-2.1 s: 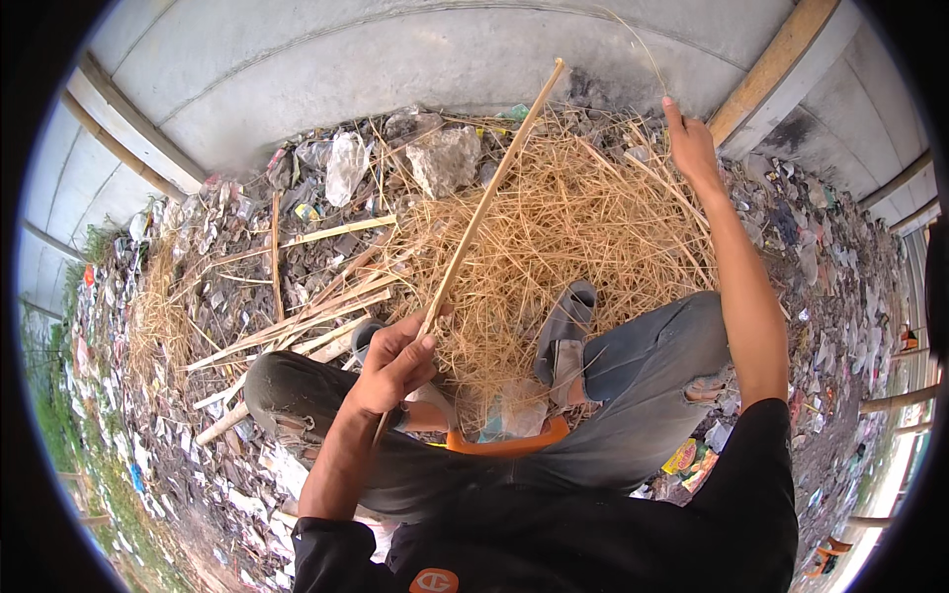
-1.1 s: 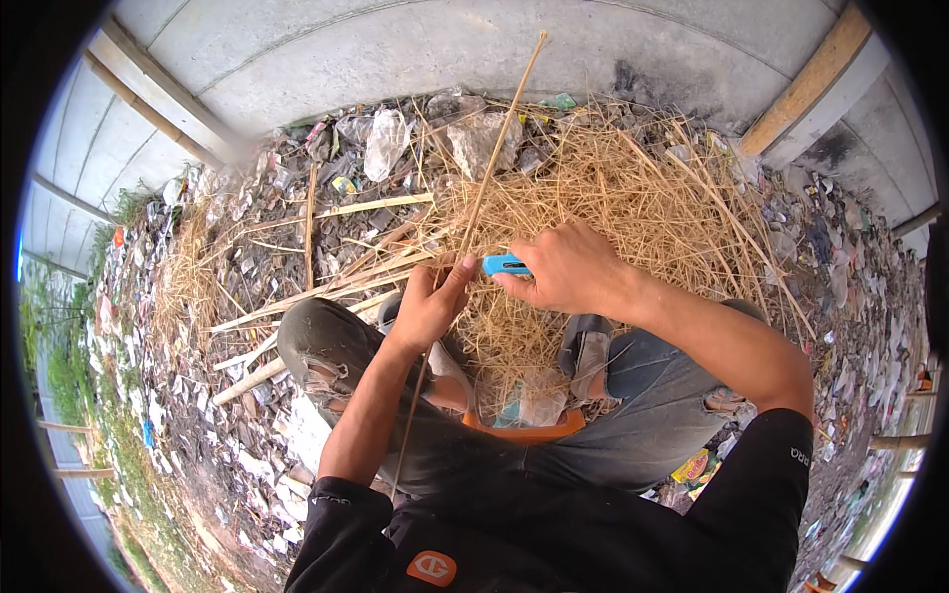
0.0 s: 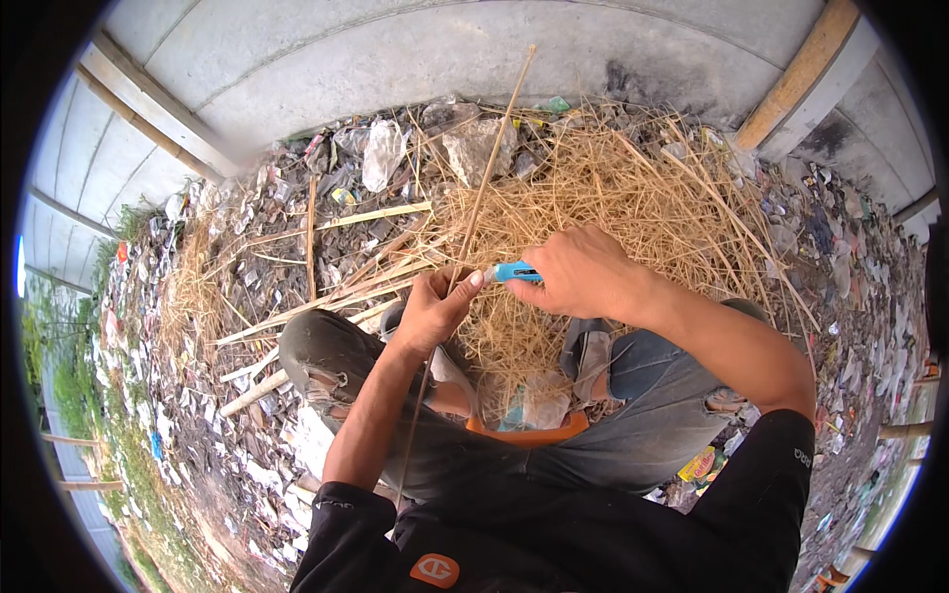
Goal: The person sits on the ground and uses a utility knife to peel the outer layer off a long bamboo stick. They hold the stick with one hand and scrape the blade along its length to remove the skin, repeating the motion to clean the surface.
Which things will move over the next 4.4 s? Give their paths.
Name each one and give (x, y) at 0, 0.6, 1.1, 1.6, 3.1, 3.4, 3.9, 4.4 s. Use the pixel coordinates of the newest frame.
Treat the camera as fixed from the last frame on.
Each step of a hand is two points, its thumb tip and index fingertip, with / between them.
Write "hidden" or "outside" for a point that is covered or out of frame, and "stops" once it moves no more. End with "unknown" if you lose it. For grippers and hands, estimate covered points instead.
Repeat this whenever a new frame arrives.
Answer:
blue utility knife: (519, 273) (548, 232) (547, 232) (533, 255) (509, 294) (506, 262) (505, 273) (504, 280)
left hand: (479, 277)/(474, 296) (473, 293)/(471, 298) (467, 283)/(445, 246) (461, 288)/(474, 274) (480, 295)/(479, 301) (480, 299)/(473, 303) (473, 268)/(469, 290) (479, 279)/(472, 294)
right hand: (517, 285)/(553, 278) (544, 246)/(581, 245) (544, 243)/(580, 245) (530, 266)/(565, 261) (502, 305)/(536, 291) (511, 272)/(543, 263) (502, 287)/(533, 271) (504, 291)/(538, 277)

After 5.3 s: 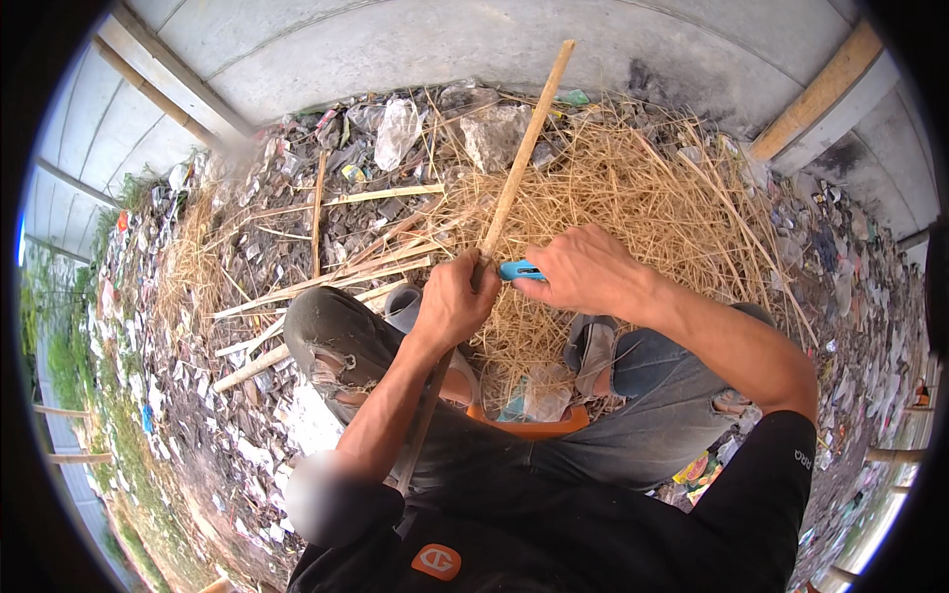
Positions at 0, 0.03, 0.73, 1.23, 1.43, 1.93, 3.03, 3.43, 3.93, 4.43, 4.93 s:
long bamboo strip: (486, 252) (486, 252) (476, 258) (438, 241) (439, 248) (479, 261) (465, 252) (475, 252) (480, 252) (476, 255) (463, 247)
blue utility knife: (523, 271) (524, 271) (527, 281) (548, 279) (560, 269) (538, 287) (532, 255) (525, 259) (523, 264) (523, 267) (532, 235)
left hand: (491, 268)/(478, 276) (491, 268)/(479, 276) (496, 274)/(489, 281) (452, 251)/(449, 257) (463, 257)/(459, 258) (503, 280)/(497, 285) (490, 259)/(479, 276) (496, 261)/(477, 284) (496, 263)/(484, 285) (493, 272)/(487, 283) (483, 265)/(483, 274)
right hand: (524, 282)/(553, 271) (524, 282)/(554, 272) (524, 293)/(561, 282) (550, 294)/(585, 282) (558, 289)/(595, 278) (541, 300)/(578, 288) (532, 267)/(558, 252) (529, 271)/(554, 260) (527, 273)/(551, 264) (525, 275)/(552, 270) (523, 249)/(559, 250)

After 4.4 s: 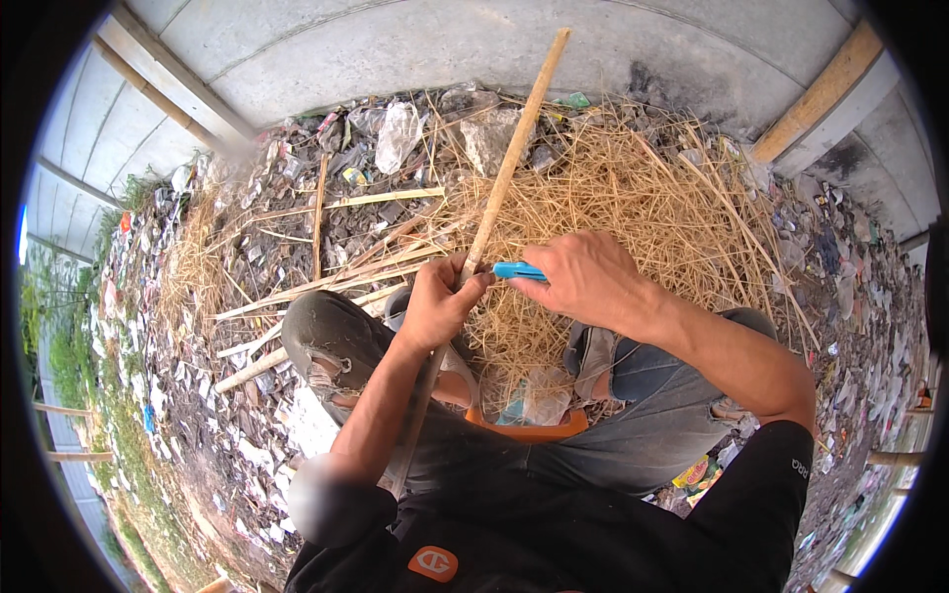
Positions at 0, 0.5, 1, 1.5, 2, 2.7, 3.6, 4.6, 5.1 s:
long bamboo strip: (473, 259) (460, 252) (414, 250) (461, 235) (451, 236) (496, 289) (457, 263) (493, 259) (495, 301)
blue utility knife: (519, 271) (528, 239) (586, 210) (528, 251) (511, 263) (569, 147) (525, 267) (519, 265) (645, 103)
left hand: (489, 277)/(484, 287) (480, 269)/(480, 278) (437, 255)/(435, 263) (469, 236)/(478, 258) (465, 241)/(462, 264) (513, 296)/(497, 310) (486, 273)/(470, 283) (502, 279)/(504, 276) (497, 319)/(507, 293)
right hand: (521, 279)/(549, 274) (518, 254)/(555, 254) (567, 236)/(609, 242) (520, 267)/(560, 262) (503, 273)/(536, 271) (527, 178)/(555, 200) (520, 275)/(555, 274) (505, 274)/(552, 284) (631, 111)/(657, 163)

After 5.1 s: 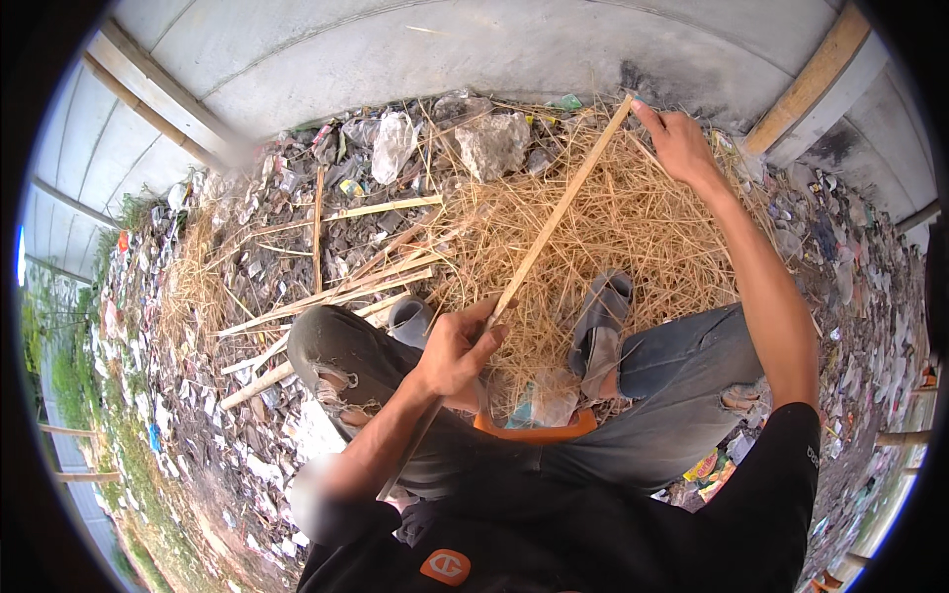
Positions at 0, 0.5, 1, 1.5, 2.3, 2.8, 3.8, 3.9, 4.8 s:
long bamboo strip: (500, 307) (491, 292) (501, 322) (487, 297) (463, 260) (477, 272) (476, 266) stops
blue utility knife: (638, 104) (555, 237) (691, 101) (644, 121) (564, 248) (531, 285) (524, 277) (530, 275) (549, 255)
left hand: (503, 324)/(511, 298) (500, 311)/(512, 286) (499, 344)/(513, 316) (487, 327)/(510, 305) (479, 279)/(486, 269) (506, 281)/(496, 285) (502, 275)/(492, 293) (505, 276)/(492, 296) (501, 271)/(494, 251)
right hand: (624, 113)/(651, 162) (544, 238)/(587, 263) (681, 103)/(693, 151) (644, 124)/(634, 137) (553, 256)/(569, 248) (528, 298)/(547, 282) (518, 291)/(539, 272) (523, 285)/(543, 268) (538, 269)/(559, 251)

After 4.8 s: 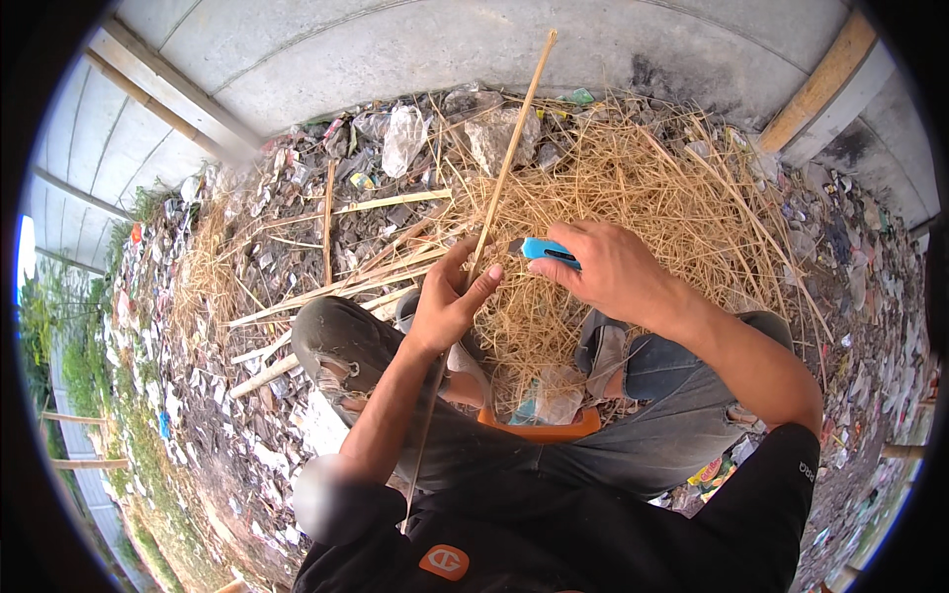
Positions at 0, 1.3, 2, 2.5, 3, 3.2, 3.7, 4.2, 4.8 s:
long bamboo strip: (477, 259) (484, 260) (493, 267) (496, 293) (494, 287) (503, 311) (458, 272) (473, 264) (495, 269)
blue utility knife: (549, 252) (532, 254) (521, 262) (683, 102) (549, 215) (628, 144) (628, 161) (545, 259) (522, 274)
left hand: (500, 267)/(495, 246) (486, 277)/(509, 256) (495, 291)/(512, 283) (497, 316)/(520, 292) (495, 314)/(516, 297) (504, 331)/(525, 316) (466, 289)/(485, 280) (485, 274)/(483, 287) (495, 290)/(507, 284)
right hand: (536, 266)/(560, 248) (517, 263)/(554, 261) (511, 267)/(547, 262) (675, 110)/(684, 151) (546, 222)/(570, 233) (625, 138)/(642, 171) (611, 169)/(641, 183) (542, 270)/(571, 262) (514, 280)/(545, 275)

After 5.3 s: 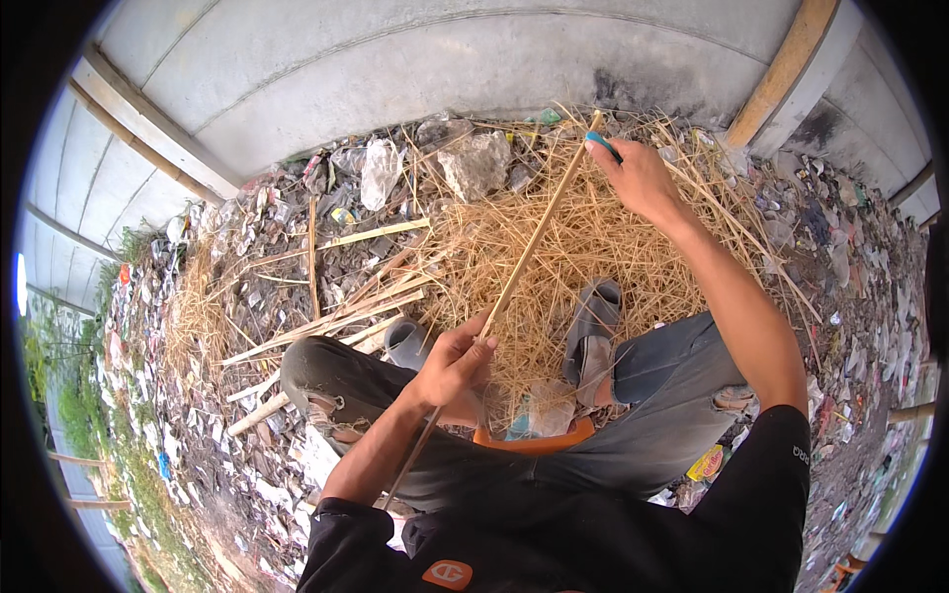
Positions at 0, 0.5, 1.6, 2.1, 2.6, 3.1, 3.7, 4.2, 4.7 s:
long bamboo strip: (491, 320) (481, 340) (491, 325) (451, 311) (483, 328) (493, 317) (467, 304) stops
blue utility knife: (602, 145) (631, 121) (611, 140) (495, 301) (564, 175) (578, 170) (511, 241) (509, 259) (676, 110)
left hand: (491, 342)/(497, 305) (480, 364)/(487, 328) (486, 348)/(503, 323) (449, 307)/(469, 300) (439, 303)/(464, 315) (493, 334)/(492, 296) (472, 324)/(478, 298) (467, 332)/(475, 303) (453, 326)/(480, 311)
right hand: (579, 153)/(598, 179) (626, 123)/(641, 159) (608, 148)/(617, 148) (500, 304)/(512, 286) (536, 193)/(547, 210) (544, 182)/(557, 202) (502, 249)/(540, 265) (502, 260)/(544, 271) (669, 108)/(678, 151)

